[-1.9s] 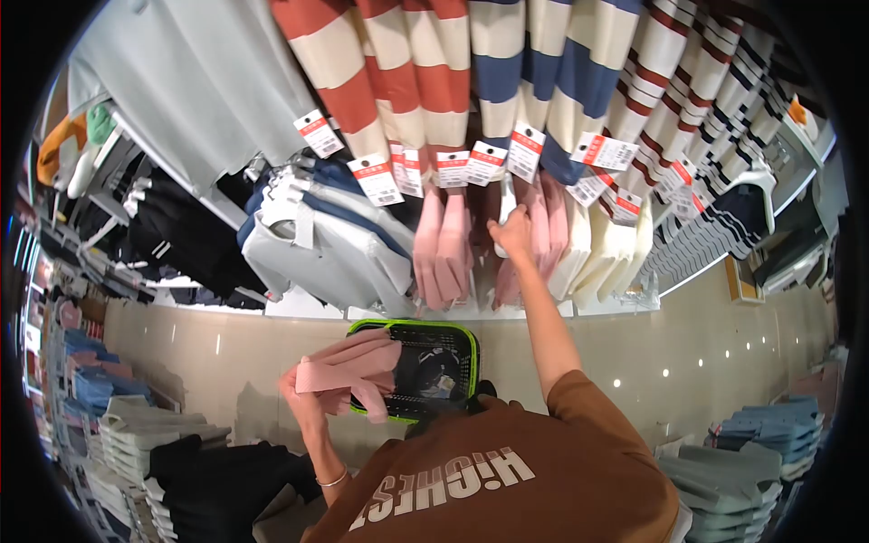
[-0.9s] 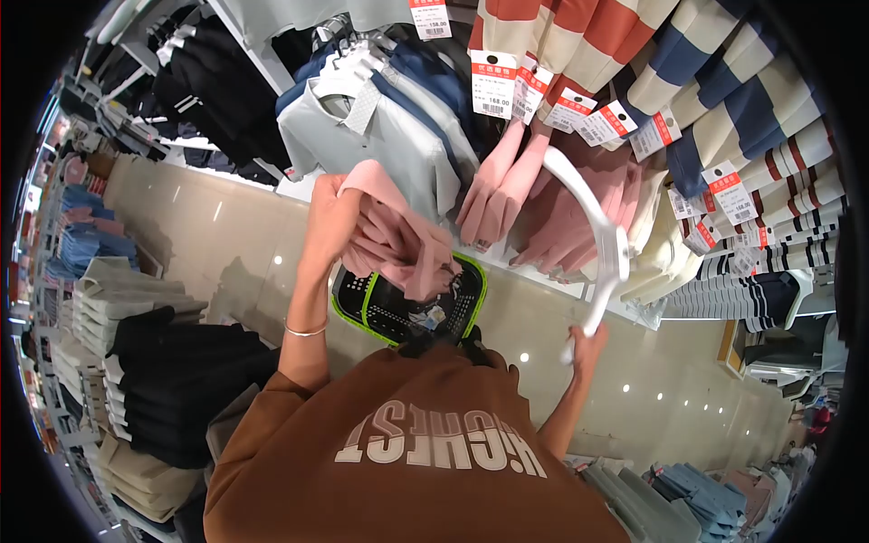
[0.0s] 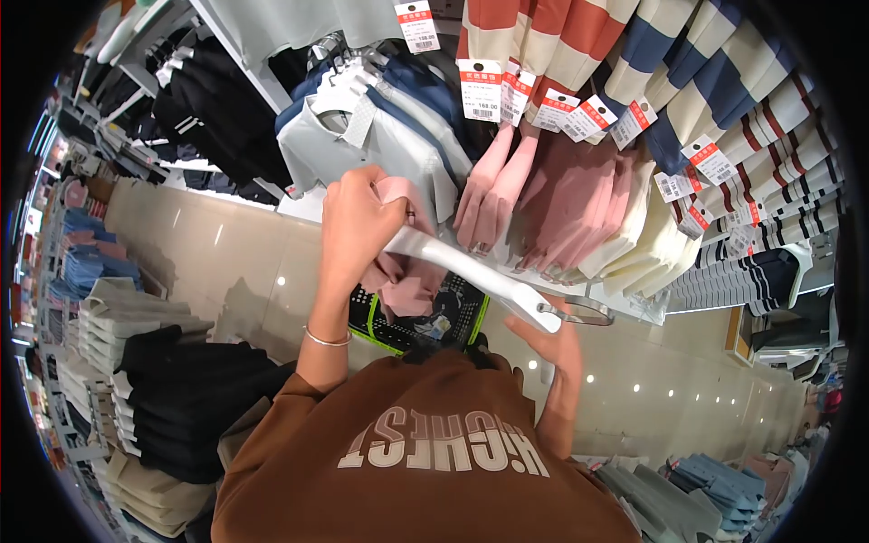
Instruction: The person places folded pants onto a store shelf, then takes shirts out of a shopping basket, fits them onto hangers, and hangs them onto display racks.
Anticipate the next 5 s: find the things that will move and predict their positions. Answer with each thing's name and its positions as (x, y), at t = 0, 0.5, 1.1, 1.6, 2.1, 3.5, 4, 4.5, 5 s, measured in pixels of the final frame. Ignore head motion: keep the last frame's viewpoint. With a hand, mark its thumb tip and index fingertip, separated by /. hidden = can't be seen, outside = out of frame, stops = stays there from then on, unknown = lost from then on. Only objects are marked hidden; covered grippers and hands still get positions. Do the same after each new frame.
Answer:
pink polo shirt: (405, 265) (411, 227) (461, 284) (431, 289) (419, 295) (462, 278) (454, 288) (460, 272) (474, 273)
white plastic hanger: (523, 299) (521, 285) (519, 277) (462, 260) (403, 257) (460, 255) (481, 232) (507, 209) (505, 213)
left hand: (397, 201)/(387, 199) (506, 309)/(544, 241) (474, 285)/(479, 244) (429, 286)/(424, 248) (370, 275)/(361, 246) (430, 283)/(434, 261) (403, 247)/(405, 217) (433, 289)/(463, 275) (440, 263)/(428, 260)
right hand: (508, 320)/(516, 300) (484, 291)/(489, 267) (563, 299)/(572, 261) (495, 300)/(510, 264) (525, 261)/(520, 259) (487, 297)/(512, 265) (520, 275)/(523, 263) (538, 260)/(528, 248) (542, 260)/(536, 255)

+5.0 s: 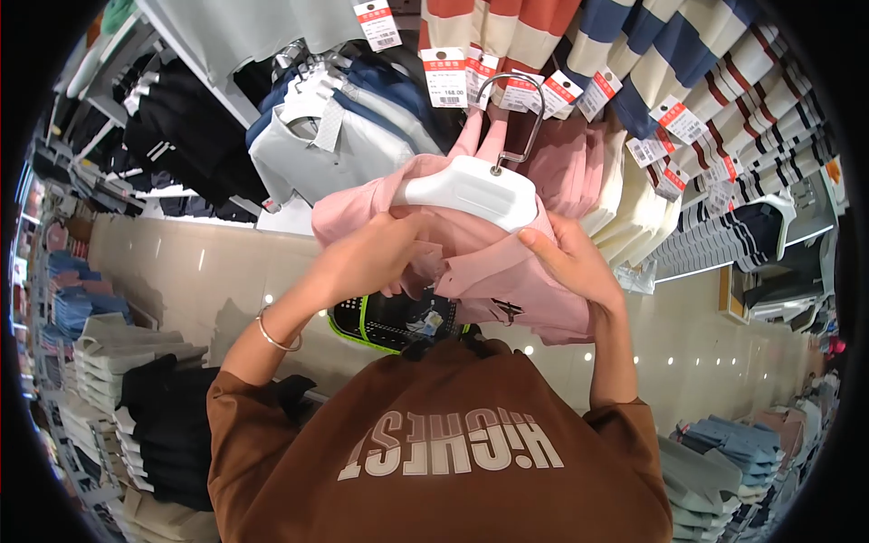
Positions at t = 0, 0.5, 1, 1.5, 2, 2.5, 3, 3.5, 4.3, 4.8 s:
pink polo shirt: (459, 255) (463, 261) (463, 256) (469, 248) (458, 246) (458, 247) (458, 250) (460, 252) (470, 253) (479, 256)
white plastic hanger: (482, 193) (491, 194) (491, 188) (487, 180) (463, 193) (462, 192) (460, 196) (470, 193) (471, 191) (497, 184)
left hand: (424, 249)/(412, 249) (437, 257)/(444, 256) (460, 283)/(459, 270) (464, 279)/(466, 287) (454, 251)/(470, 260) (456, 256)/(470, 267) (462, 271)/(479, 275) (455, 275)/(474, 274) (446, 255)/(457, 274) (457, 277)/(439, 281)
right hand: (524, 233)/(518, 231) (540, 230)/(520, 236) (540, 223)/(518, 233) (544, 195)/(513, 215) (483, 262)/(479, 243) (489, 262)/(478, 240) (492, 258)/(474, 221) (492, 269)/(476, 236) (487, 250)/(481, 187) (502, 237)/(500, 231)

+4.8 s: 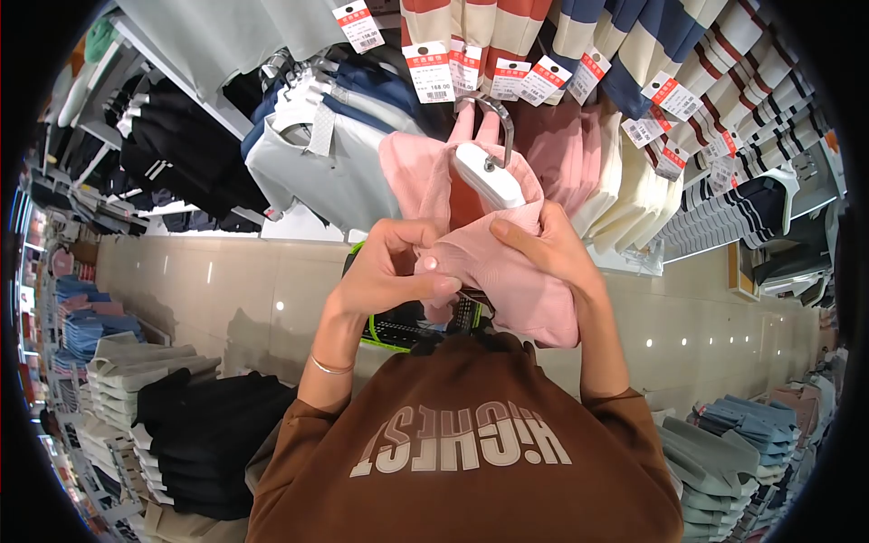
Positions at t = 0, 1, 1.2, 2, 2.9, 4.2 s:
pink polo shirt: (475, 251) (449, 183) (459, 178) (499, 170) (421, 220) (444, 228)
white plastic hanger: (487, 176) (619, 96) (636, 93) (705, 106) (479, 177) (482, 178)
left hand: (452, 274)/(435, 279) (462, 238)/(430, 200) (467, 223)/(452, 193) (442, 270)/(437, 256) (470, 261)/(468, 254) (465, 262)/(467, 248)
right hand: (498, 229)/(497, 224) (634, 226)/(628, 146) (650, 226)/(650, 146) (690, 211)/(702, 163) (468, 275)/(472, 219) (489, 261)/(485, 223)

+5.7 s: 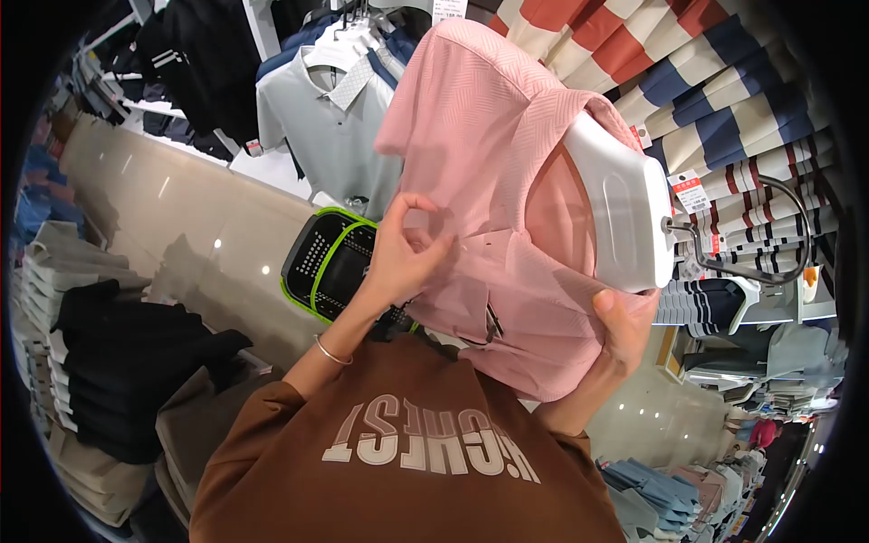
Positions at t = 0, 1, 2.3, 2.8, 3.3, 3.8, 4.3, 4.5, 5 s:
pink polo shirt: (502, 224) (522, 218) (520, 231) (512, 232) (489, 225) (426, 225) (406, 242) (401, 233) (488, 210)
white plastic hanger: (627, 214) (651, 201) (585, 214) (575, 215) (541, 207) (481, 213) (428, 180) (427, 170) (636, 186)
left hand: (450, 242)/(432, 207) (466, 274)/(467, 272) (564, 266)/(566, 276) (558, 268)/(562, 274) (519, 259)/(529, 267) (323, 176)/(304, 146) (308, 174)/(318, 160) (303, 167)/(314, 152) (368, 103)/(381, 53)
right hand: (601, 296)/(621, 228) (629, 262)/(655, 227) (576, 276)/(579, 214) (574, 272)/(568, 217) (549, 271)/(541, 229) (503, 277)/(509, 240) (555, 300)/(598, 226) (510, 280)/(535, 237) (646, 333)/(664, 316)

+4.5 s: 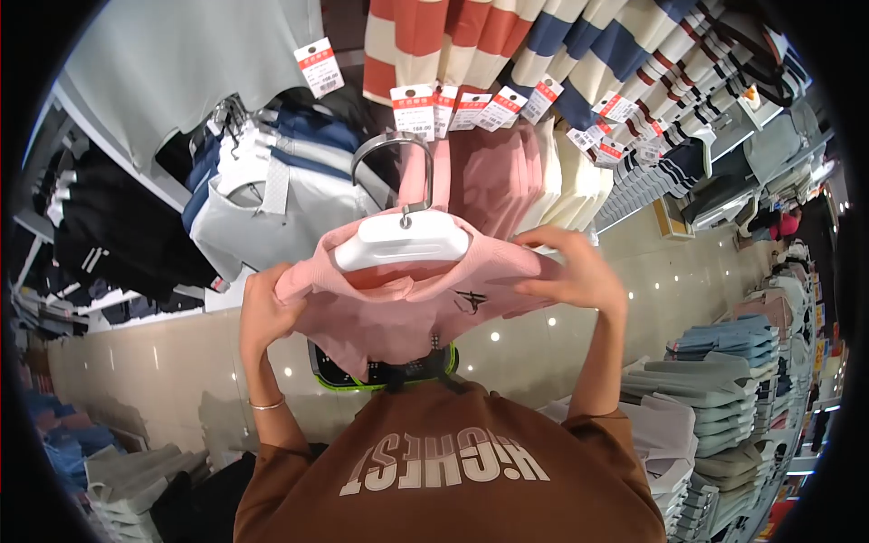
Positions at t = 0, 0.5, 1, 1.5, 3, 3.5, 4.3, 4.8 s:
pink polo shirt: (410, 296) (472, 235) (655, 288) (520, 275) (484, 198) (472, 196) stops
white plastic hanger: (405, 240) (576, 145) (761, 255) (508, 212) hidden hidden hidden hidden
black and green shopping basket: (384, 353) (384, 353) (384, 353) (384, 353) (384, 353) (384, 353) (369, 331) (381, 324)
left hand: (297, 298)/(296, 278) (324, 220)/(303, 167) (350, 254)/(344, 225) (397, 338)/(387, 327) (425, 414)/(427, 413) (415, 422)/(413, 422) (376, 443)/(379, 441) (411, 414)/(413, 412)
right hand: (524, 286)/(522, 240) (648, 257)/(654, 233) (750, 358)/(755, 350) (546, 294)/(555, 288) (479, 172)/(485, 160) (474, 275)/(484, 260) (438, 349)/(454, 342) (436, 329)/(443, 332)

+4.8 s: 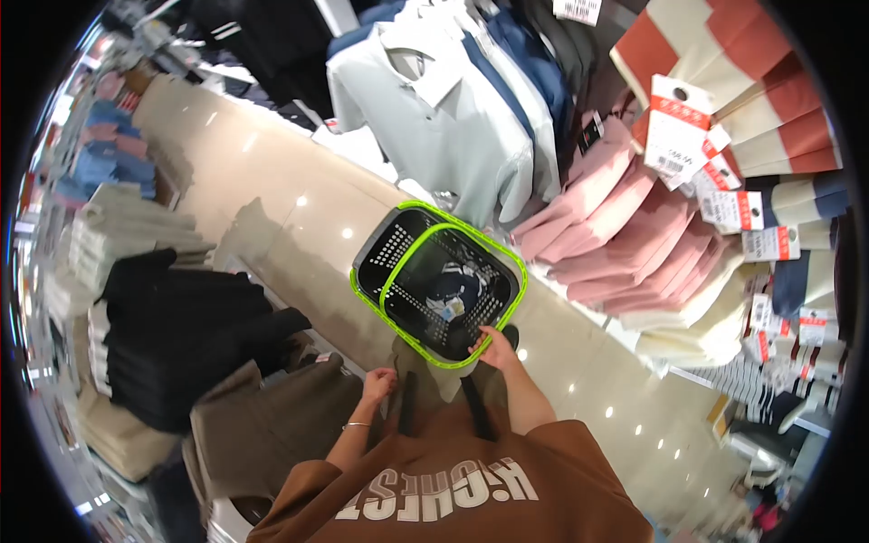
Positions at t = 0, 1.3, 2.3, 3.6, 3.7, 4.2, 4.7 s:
black and green shopping basket: (439, 284) (531, 361) (585, 401) (620, 425) (620, 429) (617, 414) (618, 393)
left hand: (393, 373)/(396, 373) (488, 417)/(487, 419) (548, 469)/(546, 466) (613, 480)/(604, 479) (611, 483)/(604, 483) (604, 486)/(597, 487) (583, 511)/(582, 507)
right hand: (482, 328)/(485, 335) (569, 391)/(568, 399) (613, 418)/(611, 423) (650, 432)/(645, 433) (652, 431)/(648, 433) (646, 425)/(642, 431) (636, 425)/(631, 429)

